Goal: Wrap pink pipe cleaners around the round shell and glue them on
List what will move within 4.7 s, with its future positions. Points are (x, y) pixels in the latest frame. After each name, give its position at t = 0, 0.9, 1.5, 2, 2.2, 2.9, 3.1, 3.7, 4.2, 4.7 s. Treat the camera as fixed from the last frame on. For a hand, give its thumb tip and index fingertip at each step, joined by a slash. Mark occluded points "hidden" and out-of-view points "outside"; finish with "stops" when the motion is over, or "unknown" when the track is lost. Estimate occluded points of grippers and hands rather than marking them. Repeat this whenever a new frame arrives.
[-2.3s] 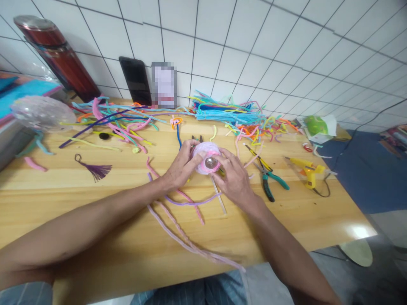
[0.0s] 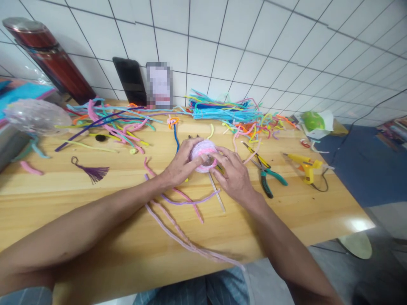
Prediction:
pink pipe cleaner: (247, 159) (246, 161) (247, 161) (247, 161) (246, 160) (238, 164) stops
left hand: (205, 157)/(204, 141) (199, 151)/(204, 140) (203, 157)/(203, 140) (201, 154)/(204, 141) (203, 153)/(204, 142) (203, 153)/(205, 142) (203, 153)/(205, 142) (204, 153)/(206, 143) (195, 162)/(206, 140) (197, 163)/(205, 140)
right hand: (213, 167)/(208, 154) (213, 167)/(210, 156) (213, 166)/(210, 156) (213, 167)/(209, 156) (212, 166)/(210, 156) (202, 165)/(204, 155) stops

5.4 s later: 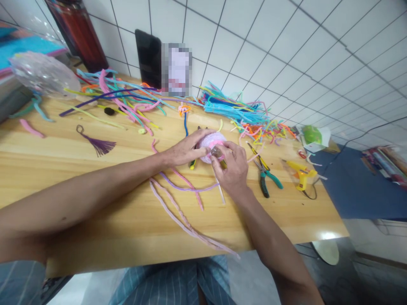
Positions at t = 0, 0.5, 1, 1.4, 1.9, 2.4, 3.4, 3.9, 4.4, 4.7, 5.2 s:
pink pipe cleaner: (251, 158) (250, 159) (251, 159) (251, 159) (251, 159) (256, 156) (242, 154) (241, 154) (240, 152) (240, 152) (240, 149)
yellow hot glue gun: (302, 172) (302, 172) (302, 172) (302, 172) (302, 172) (302, 172) (302, 172) (303, 173) (300, 173) (249, 182) (249, 169)

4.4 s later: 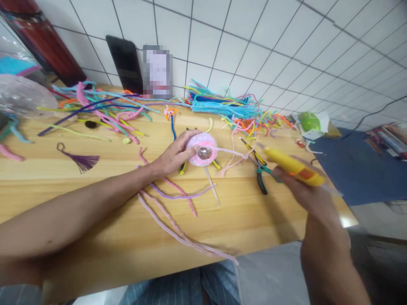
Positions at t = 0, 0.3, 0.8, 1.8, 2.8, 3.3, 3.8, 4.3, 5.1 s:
pink pipe cleaner: (230, 152) (229, 151) (228, 148) (214, 129) stops
yellow hot glue gun: (294, 167) (239, 182) (240, 168) (246, 164) (232, 163) stops
left hand: (199, 149)/(202, 133) (200, 149)/(202, 134) (200, 149)/(204, 133) (199, 149)/(209, 143) stops
right hand: (273, 170)/(274, 164) (241, 182)/(231, 176) (240, 169)/(236, 162) (240, 168)/(238, 163) (229, 168)/(231, 167) stops

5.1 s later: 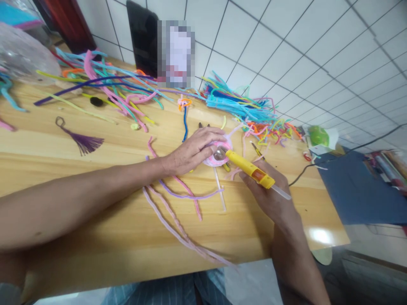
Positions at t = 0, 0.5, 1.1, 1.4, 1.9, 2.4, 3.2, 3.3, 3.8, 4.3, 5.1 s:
pink pipe cleaner: (235, 129) (235, 129) (235, 130) (236, 129) (236, 130) (235, 129) (236, 130) (236, 130) (243, 135) (244, 135) (232, 146)
yellow hot glue gun: (250, 169) (251, 168) (252, 170) (250, 168) (251, 169) (251, 169) (251, 170) (251, 170) (312, 166) (304, 173) (310, 176)
left hand: (217, 150)/(229, 144) (217, 150)/(229, 144) (217, 150)/(229, 145) (217, 150)/(229, 144) (217, 150)/(229, 145) (216, 150)/(229, 144) (217, 151)/(229, 145) (217, 151)/(229, 145) (215, 149)/(226, 139) (214, 150)/(223, 139) (217, 149)/(218, 145)
right hand: (243, 173)/(247, 176) (242, 173)/(248, 177) (243, 174)/(247, 177) (242, 174)/(248, 177) (243, 173)/(248, 177) (243, 174)/(250, 178) (243, 174)/(247, 177) (243, 174)/(247, 177) (299, 169)/(297, 171) (299, 175)/(298, 179) (236, 150)/(228, 147)

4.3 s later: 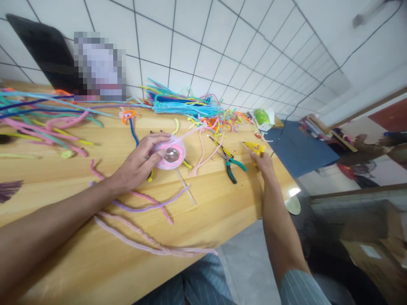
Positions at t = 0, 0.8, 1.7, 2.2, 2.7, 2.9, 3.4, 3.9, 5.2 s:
pink pipe cleaner: (189, 133) (183, 145) (179, 149) stops
left hand: (165, 154)/(172, 141) (166, 152)/(168, 148) (166, 152)/(173, 151) (165, 153)/(169, 148) (166, 153)/(170, 151) (167, 154)/(171, 152) (166, 154)/(173, 148) (166, 154)/(172, 149) (165, 155)/(172, 152)
right hand: (253, 152)/(255, 156) (187, 148)/(181, 147) (186, 155)/(175, 153) (186, 155)/(175, 152) (186, 154)/(175, 152) (187, 155)/(176, 152) (187, 155)/(174, 152) (187, 154)/(173, 151) (183, 157)/(172, 153)

